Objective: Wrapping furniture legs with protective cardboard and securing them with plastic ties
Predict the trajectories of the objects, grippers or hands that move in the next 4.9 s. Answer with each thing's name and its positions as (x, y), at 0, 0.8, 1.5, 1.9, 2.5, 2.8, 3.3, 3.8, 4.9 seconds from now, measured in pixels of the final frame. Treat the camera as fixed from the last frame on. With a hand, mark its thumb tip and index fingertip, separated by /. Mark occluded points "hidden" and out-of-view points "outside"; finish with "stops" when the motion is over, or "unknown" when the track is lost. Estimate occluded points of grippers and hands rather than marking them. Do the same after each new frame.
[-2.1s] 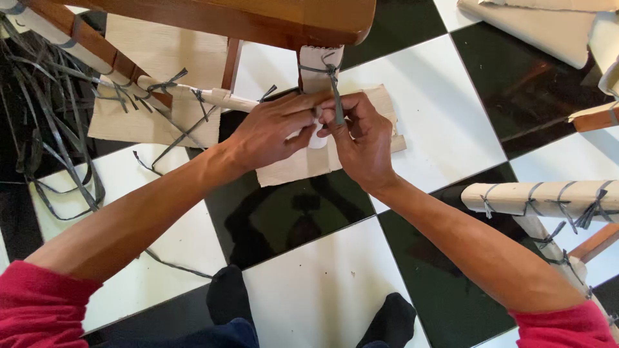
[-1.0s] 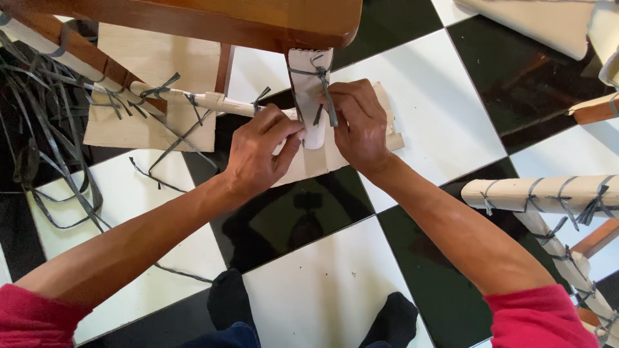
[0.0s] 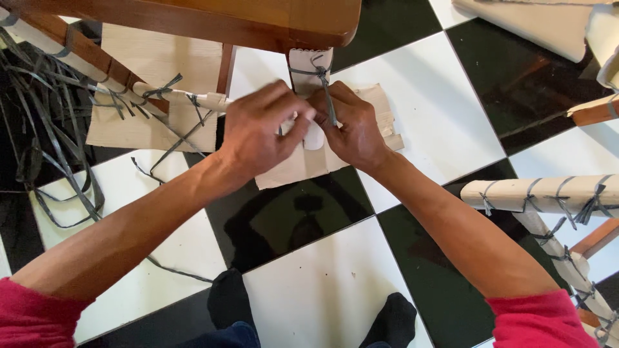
short gray plastic tie: (309, 108) (317, 102) (321, 99) (320, 94) (320, 96) (317, 99) (316, 100) (307, 107) (310, 104)
left hand: (308, 112)/(303, 117) (313, 108)/(316, 121) (306, 102)/(314, 107) (294, 96)/(303, 100) (300, 103)/(308, 113) (292, 102)/(300, 113) (302, 105)/(303, 114) (297, 120)/(300, 125) (303, 103)/(298, 113)
right hand: (308, 107)/(305, 109) (321, 102)/(327, 112) (337, 96)/(334, 102) (343, 86)/(341, 94) (333, 99)/(326, 99) (334, 94)/(331, 98) (330, 102)/(328, 104) (314, 101)/(308, 106) (322, 102)/(320, 102)

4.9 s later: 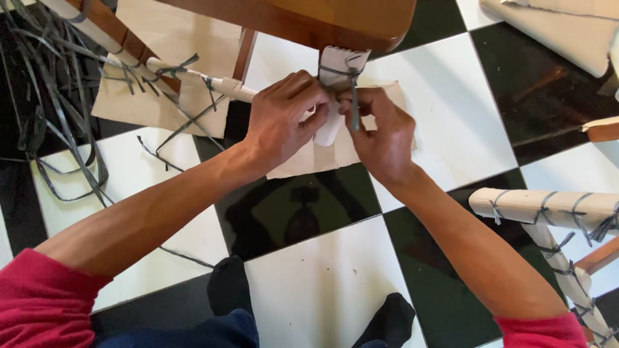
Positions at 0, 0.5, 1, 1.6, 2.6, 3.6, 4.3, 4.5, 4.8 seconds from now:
left hand: (329, 97)/(323, 108) (339, 97)/(329, 106) (337, 101)/(336, 101) (330, 107)/(324, 92) (339, 106)/(336, 103) (338, 107)/(336, 106) (337, 107)/(334, 106) (318, 119)/(309, 112) (202, 158)/(202, 150)
right hand: (350, 99)/(348, 98) (354, 96)/(355, 99) (352, 96)/(350, 103) (350, 99)/(346, 100) (349, 99)/(344, 103) (339, 101)/(343, 93) (358, 94)/(358, 92) (373, 145)/(377, 121) (415, 217)/(420, 214)

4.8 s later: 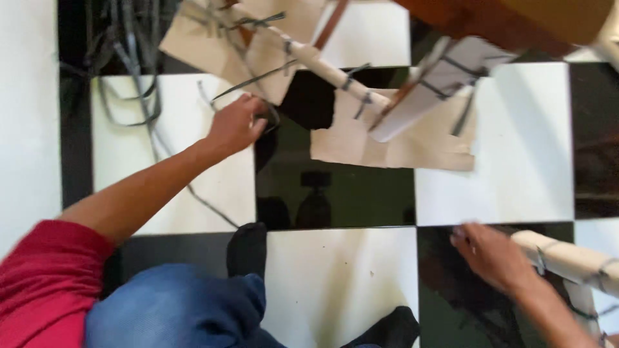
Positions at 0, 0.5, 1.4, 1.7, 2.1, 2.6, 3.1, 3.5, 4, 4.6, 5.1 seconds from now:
gray plastic tie with frayed end: (247, 82) (247, 82) (247, 82) (231, 71) (324, 195) (420, 182) (464, 151) (409, 181) (410, 182) (415, 184) (384, 172)
long gray plastic strap: (261, 92) (258, 106) (163, 76) (168, 77) stops
left hand: (261, 121)/(263, 113) (257, 154)/(257, 152) (192, 116)/(178, 108) (229, 116)/(221, 100) (317, 207)/(320, 203) (305, 171)/(304, 162) (153, 195)/(170, 176) (197, 87)/(185, 65) (138, 9)/outside outside (256, 193)/(263, 194)
right hand: (457, 242)/(462, 239) (416, 236)/(417, 230) (411, 229)/(411, 226) (402, 225)/(403, 221) (324, 202)/(321, 162) (426, 181)/(412, 189) (465, 157)/(456, 164) (408, 185)/(406, 188) (413, 185)/(412, 183) (418, 183)/(415, 188) (385, 177)/(383, 176)

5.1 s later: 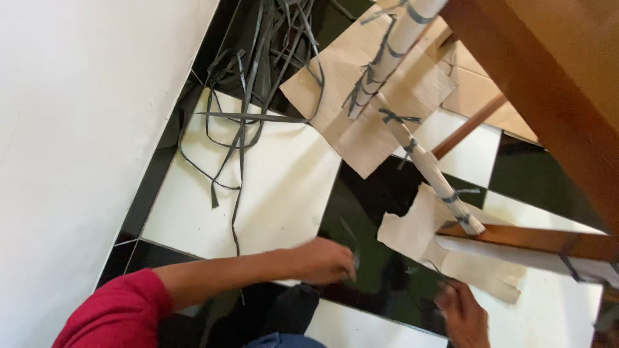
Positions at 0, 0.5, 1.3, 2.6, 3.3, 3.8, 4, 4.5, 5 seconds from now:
gray plastic tie with frayed end: (445, 284) (465, 303) (523, 296) (562, 253) (578, 282) (568, 298) (571, 306) (572, 308) (580, 321)
short gray plastic tie: (352, 259) (446, 278) (463, 250) (567, 242) (524, 229) (536, 265) (536, 268) (543, 279) (544, 286)
left hand: (343, 276)/(350, 279) (438, 278)/(447, 284) (413, 231)/(420, 229) (534, 227)/(523, 221) (509, 222)/(478, 224) (531, 275)/(505, 273) (525, 277)/(500, 274) (525, 289)/(499, 285) (536, 299)/(515, 293)
right hand: (448, 293)/(443, 288) (466, 304)/(452, 308) (526, 292)/(518, 303) (559, 240)/(549, 241) (574, 268)/(564, 272) (561, 301)/(557, 290) (564, 302)/(561, 298) (574, 304)/(569, 318) (556, 292)/(556, 289)

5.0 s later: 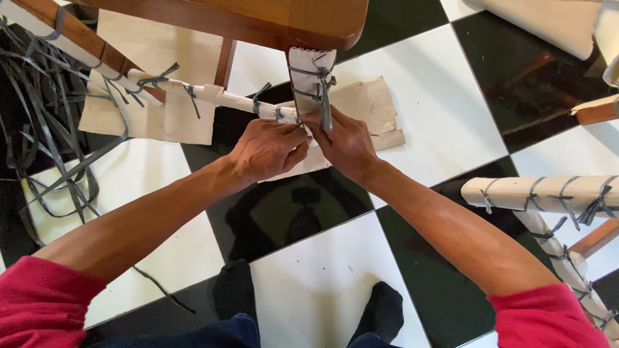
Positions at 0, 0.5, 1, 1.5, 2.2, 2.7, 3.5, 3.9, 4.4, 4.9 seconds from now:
gray plastic tie with frayed end: (347, 127) (362, 132) (376, 137) (367, 130) (354, 119) (354, 105) (352, 112) (345, 126) stops
short gray plastic tie: (301, 122) (310, 121) (310, 119) (313, 120) (321, 115) (318, 112) (316, 116) stops
left hand: (308, 136)/(294, 145) (306, 125)/(297, 141) (308, 125)/(301, 124) (309, 116)/(311, 124) (309, 125)/(311, 131) (301, 116)/(306, 122) (310, 121)/(313, 119) (309, 117)/(312, 117) (314, 113)/(315, 122) (316, 114)/(316, 119)
right hand: (309, 119)/(304, 118) (312, 124)/(306, 124) (317, 122)/(319, 127) (320, 121)/(325, 130) (338, 115)/(338, 122) (340, 108)/(337, 111) (332, 108)/(330, 112) (325, 123)/(319, 128) (319, 121)/(318, 130) (324, 117)/(319, 122)

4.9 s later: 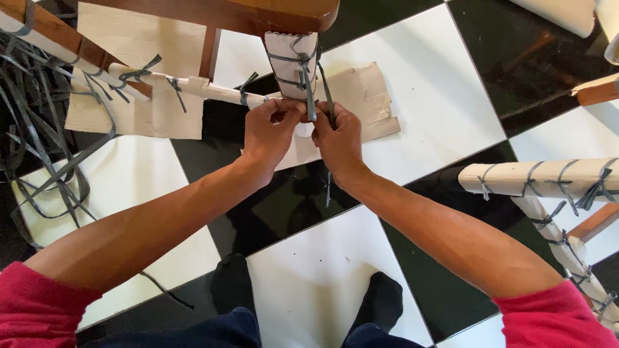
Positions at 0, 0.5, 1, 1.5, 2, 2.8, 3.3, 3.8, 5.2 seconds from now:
gray plastic tie with frayed end: (332, 118) (332, 110) (330, 111) (332, 111) (332, 107) (342, 104) (335, 75) (318, 95) (302, 126)
left hand: (305, 105)/(305, 111) (303, 110)/(300, 110) (304, 111)/(301, 108) (307, 111)/(305, 108) (301, 110)/(300, 111) (291, 108)/(288, 109) (266, 73)/(274, 50) (267, 88)/(267, 95) (297, 130)/(294, 138)
right hand: (312, 108)/(308, 114) (321, 106)/(312, 117) (317, 105)/(308, 115) (315, 105)/(309, 114) (318, 103)/(310, 111) (329, 91)/(320, 103) (337, 67)/(330, 72) (317, 92)/(317, 97) (304, 134)/(295, 128)

